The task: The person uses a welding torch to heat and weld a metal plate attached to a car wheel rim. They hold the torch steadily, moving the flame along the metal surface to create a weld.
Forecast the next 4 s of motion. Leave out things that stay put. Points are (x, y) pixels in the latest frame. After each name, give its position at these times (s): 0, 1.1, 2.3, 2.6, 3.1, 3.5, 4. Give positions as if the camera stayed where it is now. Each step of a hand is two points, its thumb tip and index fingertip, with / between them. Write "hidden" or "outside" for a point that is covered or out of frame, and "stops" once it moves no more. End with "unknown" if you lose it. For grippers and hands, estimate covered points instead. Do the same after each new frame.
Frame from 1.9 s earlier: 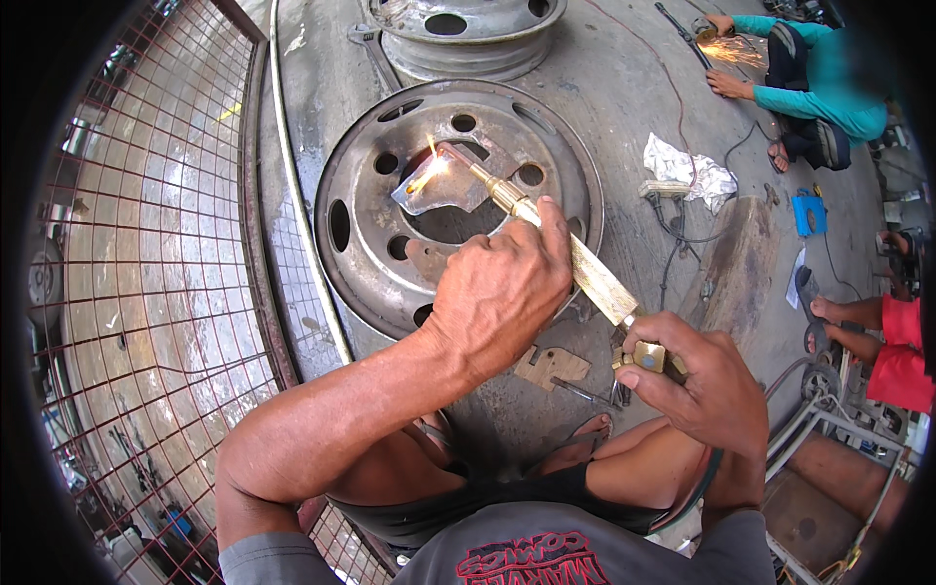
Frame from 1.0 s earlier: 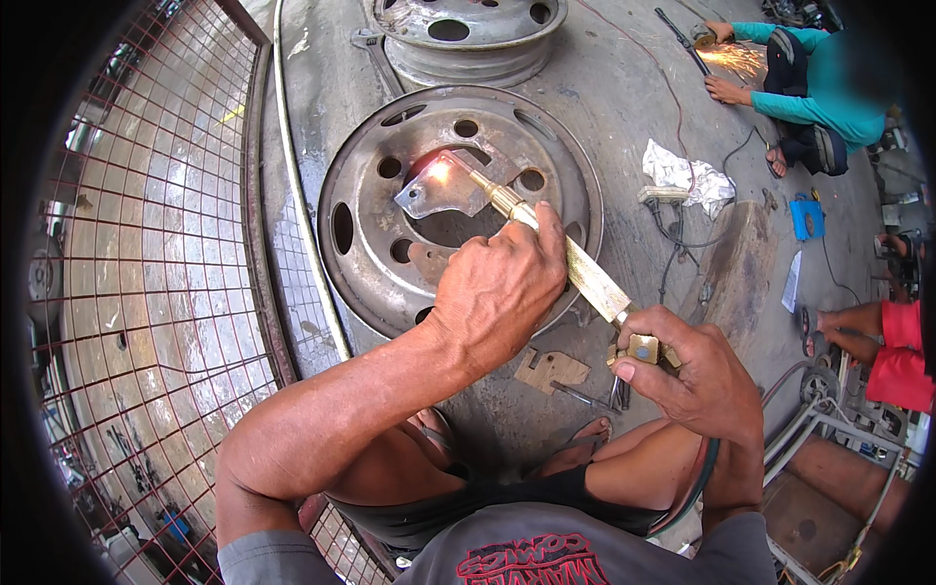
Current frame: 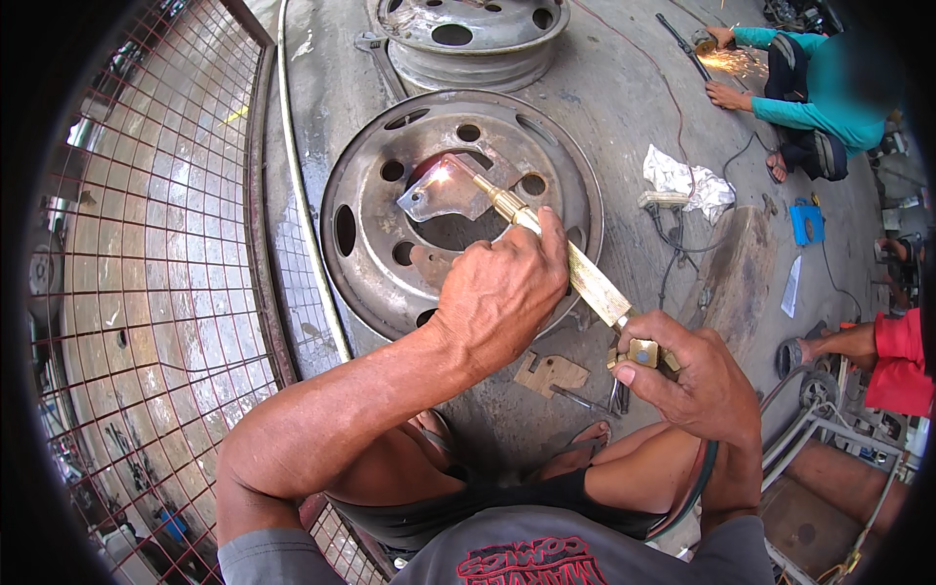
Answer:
right hand: (621, 371)/(626, 340) (622, 371)/(626, 346) (621, 388)/(646, 333) stops

